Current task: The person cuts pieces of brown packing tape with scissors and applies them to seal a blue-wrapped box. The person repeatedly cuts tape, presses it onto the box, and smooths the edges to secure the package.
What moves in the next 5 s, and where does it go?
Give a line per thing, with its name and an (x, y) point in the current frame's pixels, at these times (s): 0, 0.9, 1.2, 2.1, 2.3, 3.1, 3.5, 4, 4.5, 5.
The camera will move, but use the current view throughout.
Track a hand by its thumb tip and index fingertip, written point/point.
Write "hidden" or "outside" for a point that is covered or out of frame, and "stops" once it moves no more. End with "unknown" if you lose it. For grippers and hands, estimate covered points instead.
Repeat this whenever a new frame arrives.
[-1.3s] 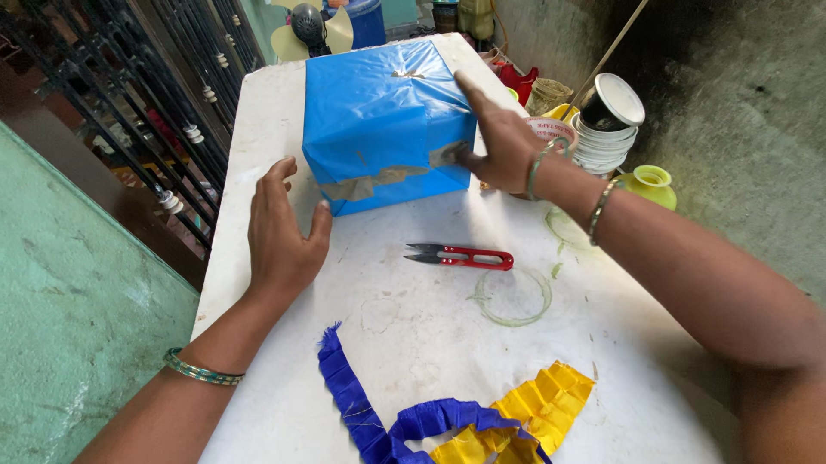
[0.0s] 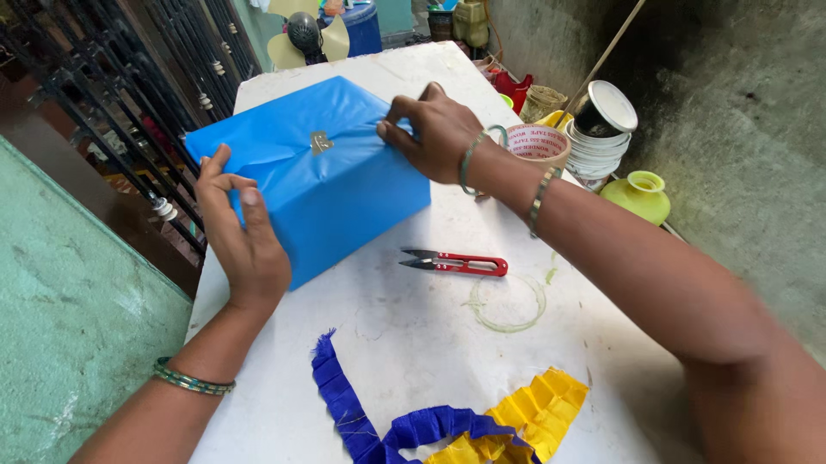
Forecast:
blue-wrapped box: (316, 178) (364, 191) (358, 198) (358, 198) (358, 198) (358, 198) (358, 198) (349, 194) (349, 188) (358, 163)
left hand: (254, 191)/(254, 183) (266, 149)/(246, 131) (386, 126)/(354, 103) (334, 196)/(280, 143) (332, 248)/(284, 148) (304, 278)/(271, 147) (310, 255)/(257, 148) (210, 137)/(256, 135) (249, 149)/(277, 152) (262, 159)/(259, 153)
right hand: (379, 130)/(390, 123) (352, 162)/(366, 114) (362, 160)/(352, 126) (405, 173)/(419, 126) (382, 200)/(396, 127) (413, 242)/(401, 137) (449, 207)/(445, 145) (483, 129)/(438, 128) (452, 144)/(418, 158) (462, 142)/(444, 140)

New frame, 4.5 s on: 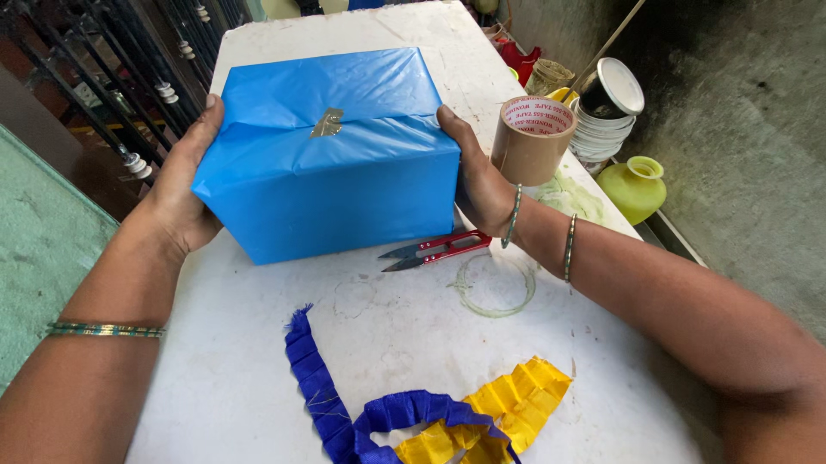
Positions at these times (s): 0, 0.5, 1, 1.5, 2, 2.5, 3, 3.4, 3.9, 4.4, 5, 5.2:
blue-wrapped box: (329, 152) (340, 125) (333, 104) (338, 105) (336, 88) (333, 77) (327, 86) (324, 89) (369, 103) (374, 119) (352, 132) (348, 134)
left hand: (215, 100)/(252, 108) (229, 112)/(232, 108) (241, 146)/(237, 82) (283, 190)/(258, 101) (282, 188)/(260, 125) (271, 185)/outside (279, 205)/(215, 2) (274, 211)/(238, 3) (308, 203)/(305, 26) (309, 222)/(312, 57) (327, 235)/(328, 152) (325, 203)/(298, 132)
right hand: (445, 110)/(408, 125) (456, 108)/(437, 107) (425, 140)/(437, 63) (423, 170)/(447, 53) (424, 164)/(461, 81) (425, 164)/(480, 65) (420, 177)/(453, 88) (429, 167)/(461, 83) (355, 226)/(345, 112) (388, 163)/(413, 32) (408, 166)/(421, 101) (402, 180)/(407, 103)

